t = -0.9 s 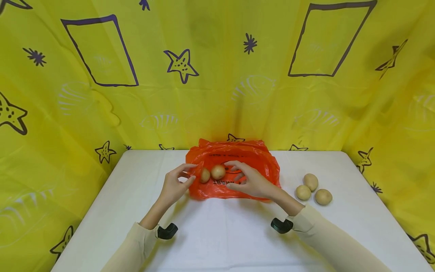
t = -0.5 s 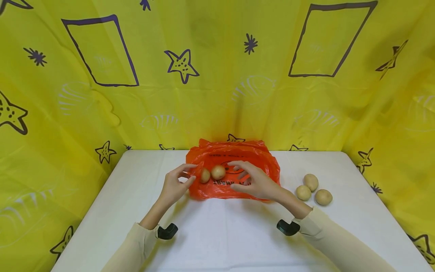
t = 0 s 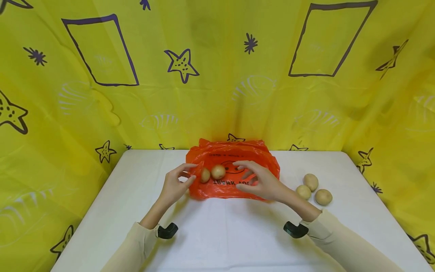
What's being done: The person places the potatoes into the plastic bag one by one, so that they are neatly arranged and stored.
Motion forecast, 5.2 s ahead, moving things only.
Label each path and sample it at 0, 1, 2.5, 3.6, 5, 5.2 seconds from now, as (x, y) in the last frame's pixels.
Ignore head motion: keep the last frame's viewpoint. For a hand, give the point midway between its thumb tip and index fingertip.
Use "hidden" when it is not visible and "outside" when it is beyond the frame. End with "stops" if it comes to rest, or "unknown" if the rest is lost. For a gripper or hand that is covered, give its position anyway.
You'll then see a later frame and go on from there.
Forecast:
right hand: (238, 177) (269, 168) (305, 168) (317, 171) (312, 181) (311, 181)

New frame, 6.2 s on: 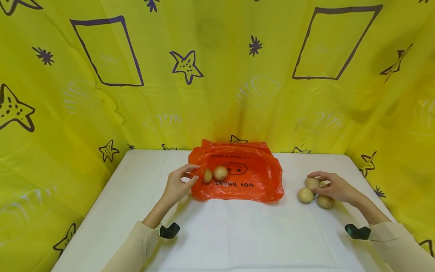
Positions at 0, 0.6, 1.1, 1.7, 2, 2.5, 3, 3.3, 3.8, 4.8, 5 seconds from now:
light brown potato: (312, 184) (313, 183) (313, 181) (313, 181) (312, 183) (311, 187) (311, 193) (308, 196) (303, 199) (277, 192) (271, 189)
right hand: (313, 185) (313, 184) (313, 182) (314, 182) (313, 184) (313, 188) (313, 194) (311, 199) (306, 203) (280, 194) (273, 191)

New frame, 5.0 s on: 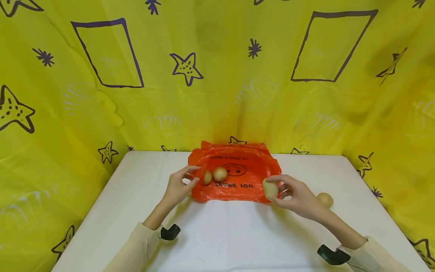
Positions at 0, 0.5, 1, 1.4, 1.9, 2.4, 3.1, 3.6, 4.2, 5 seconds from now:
light brown potato: (271, 189) (256, 182) (246, 181) (240, 177) (236, 174) (234, 173) stops
right hand: (273, 192) (257, 185) (246, 183) (240, 178) (236, 174) stops

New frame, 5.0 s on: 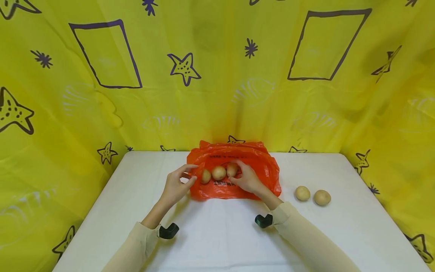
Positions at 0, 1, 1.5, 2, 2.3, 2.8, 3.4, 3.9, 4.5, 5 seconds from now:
right hand: (232, 170) (232, 178) (239, 181) (251, 180) (262, 179) (284, 177) (306, 179) (321, 184) (327, 191) (326, 198)

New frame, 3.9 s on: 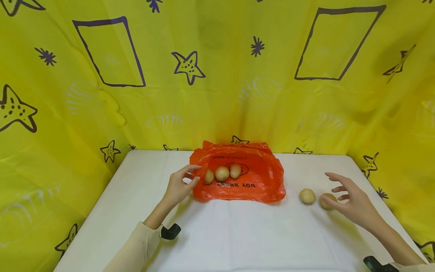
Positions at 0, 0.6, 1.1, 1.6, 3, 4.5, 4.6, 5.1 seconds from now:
light brown potato: (328, 201) (328, 201) (328, 201) (328, 201) (329, 202) (322, 200) (319, 200) (310, 197)
right hand: (328, 187) (334, 195) (332, 202) (332, 203) (330, 203) (324, 201) (322, 201) (313, 198)

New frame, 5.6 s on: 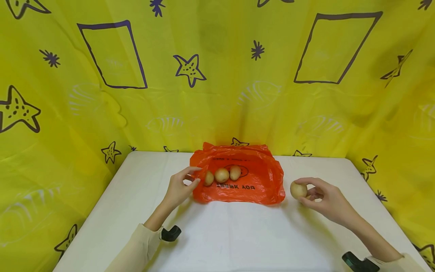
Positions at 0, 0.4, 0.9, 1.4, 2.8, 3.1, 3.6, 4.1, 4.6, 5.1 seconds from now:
light brown potato: (299, 190) (288, 186) (274, 182) (259, 180) (233, 184) (231, 186) stops
right hand: (302, 193) (290, 190) (277, 185) (261, 183) (233, 186) (231, 188) stops

